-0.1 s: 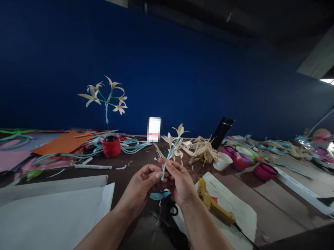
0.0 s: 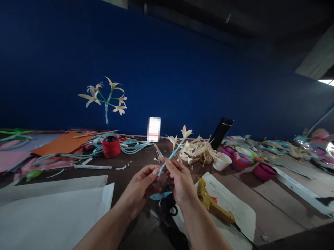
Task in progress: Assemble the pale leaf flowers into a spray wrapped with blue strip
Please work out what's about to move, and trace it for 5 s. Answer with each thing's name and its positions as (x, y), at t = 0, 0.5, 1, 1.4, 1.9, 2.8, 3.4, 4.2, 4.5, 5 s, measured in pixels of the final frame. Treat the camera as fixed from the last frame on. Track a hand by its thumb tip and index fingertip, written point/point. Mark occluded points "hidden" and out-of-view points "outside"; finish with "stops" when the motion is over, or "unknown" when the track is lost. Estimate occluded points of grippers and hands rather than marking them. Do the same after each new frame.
pale leaf flower spray with blue-wrapped stem: (174, 151) (176, 151) (177, 151) (174, 150) (172, 150) (166, 151) (166, 148) (159, 150) (165, 150) (165, 152)
left hand: (159, 171)/(160, 169) (157, 174)/(159, 170) (158, 176)/(161, 174) (161, 175)/(159, 179) (157, 174)/(158, 172) (162, 172)/(162, 178) (162, 173)/(160, 180) (162, 174)/(162, 178) (154, 166)/(156, 168) (157, 170)/(157, 171)
right hand: (167, 160)/(162, 160) (167, 160)/(164, 165) (164, 162)/(160, 163) (164, 162)/(159, 161) (165, 163)/(162, 169) (161, 163)/(158, 167) (164, 163)/(160, 167) (160, 164)/(157, 167) (164, 162)/(163, 165) (164, 163)/(163, 166)

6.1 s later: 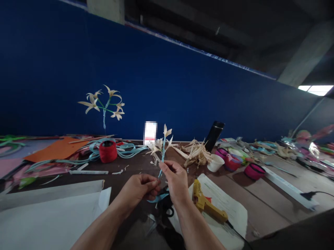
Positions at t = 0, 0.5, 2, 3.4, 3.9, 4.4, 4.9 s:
pale leaf flower spray with blue-wrapped stem: (162, 151) (162, 150) (165, 151) (163, 154) (157, 157) (157, 156) (160, 154)
left hand: (161, 181)/(159, 185) (161, 180)/(159, 182) (160, 180)/(158, 179) (139, 163)/(141, 161) (156, 164)/(151, 162) (157, 166)/(151, 161) (159, 165)/(155, 158)
right hand: (162, 163)/(161, 164) (163, 164)/(160, 162) (167, 163)/(162, 164) (166, 167)/(162, 167) (165, 176)/(161, 177) (165, 173)/(162, 171) (169, 171)/(163, 177)

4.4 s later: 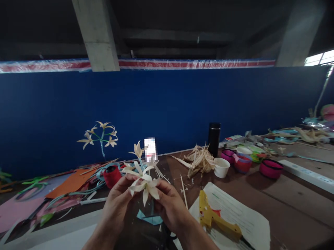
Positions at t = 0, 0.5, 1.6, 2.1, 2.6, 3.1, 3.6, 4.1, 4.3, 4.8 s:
pale leaf flower spray with blue-wrapped stem: (143, 175) (145, 172) (147, 177) (146, 177) (143, 178) (142, 180) (143, 184) stops
left hand: (141, 185)/(138, 180) (144, 184)/(142, 177) (146, 186)/(145, 184) (148, 188)/(145, 187) (146, 192)/(142, 189) (143, 193)/(142, 192) (141, 201)/(142, 198) (139, 204)/(141, 203) (139, 204)/(139, 202) (140, 203)/(140, 196)
right hand: (152, 191)/(150, 189) (155, 188)/(151, 195) (151, 190)/(151, 191) (152, 186)/(152, 201) (151, 189)/(149, 203) (150, 190)/(152, 203) (149, 190)/(152, 204) (147, 191)/(153, 206) (146, 191)/(151, 205) (147, 192)/(146, 205)

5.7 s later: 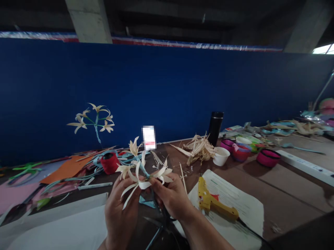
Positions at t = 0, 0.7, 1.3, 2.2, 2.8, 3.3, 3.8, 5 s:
left hand: (139, 185)/(140, 181) (143, 183)/(140, 175) (145, 183)/(143, 177) (149, 179)/(152, 178) (147, 186)/(145, 177) (146, 183)/(146, 173) (146, 179)/(146, 172) (150, 181)/(151, 171)
right hand: (152, 177)/(150, 191) (152, 175)/(146, 188) (153, 175)/(151, 175) (152, 174)/(151, 180) (150, 179)/(146, 176) (149, 181)/(146, 177) (151, 177)/(151, 171) (154, 175)/(155, 173)

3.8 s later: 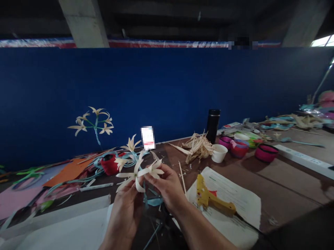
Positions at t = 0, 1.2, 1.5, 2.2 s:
pale leaf flower spray with blue-wrapped stem: (138, 166) (141, 164) (142, 164) (128, 155)
left hand: (143, 177)/(144, 171) (147, 179)/(148, 170) (147, 179)/(148, 172) (135, 165)/(136, 164)
right hand: (147, 175)/(148, 170) (150, 173)/(151, 172) (148, 173)/(150, 171) (142, 186)/(138, 184)

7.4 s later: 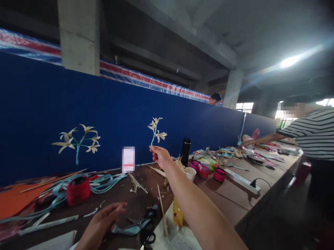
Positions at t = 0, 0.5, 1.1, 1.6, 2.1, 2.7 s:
pale leaf flower spray with blue-wrapped stem: (156, 133) (141, 138) (142, 151) (140, 161) (138, 163) (126, 171)
left hand: (122, 205)/(126, 204) (118, 202)/(121, 200) (127, 177)/(129, 176) (127, 189)/(127, 190) (128, 186)/(129, 189) (127, 186)/(127, 188)
right hand: (152, 147)/(150, 146) (140, 158)/(138, 159) (138, 175)/(136, 175) (138, 183)/(136, 184) (136, 185)/(134, 185) (131, 193)/(128, 193)

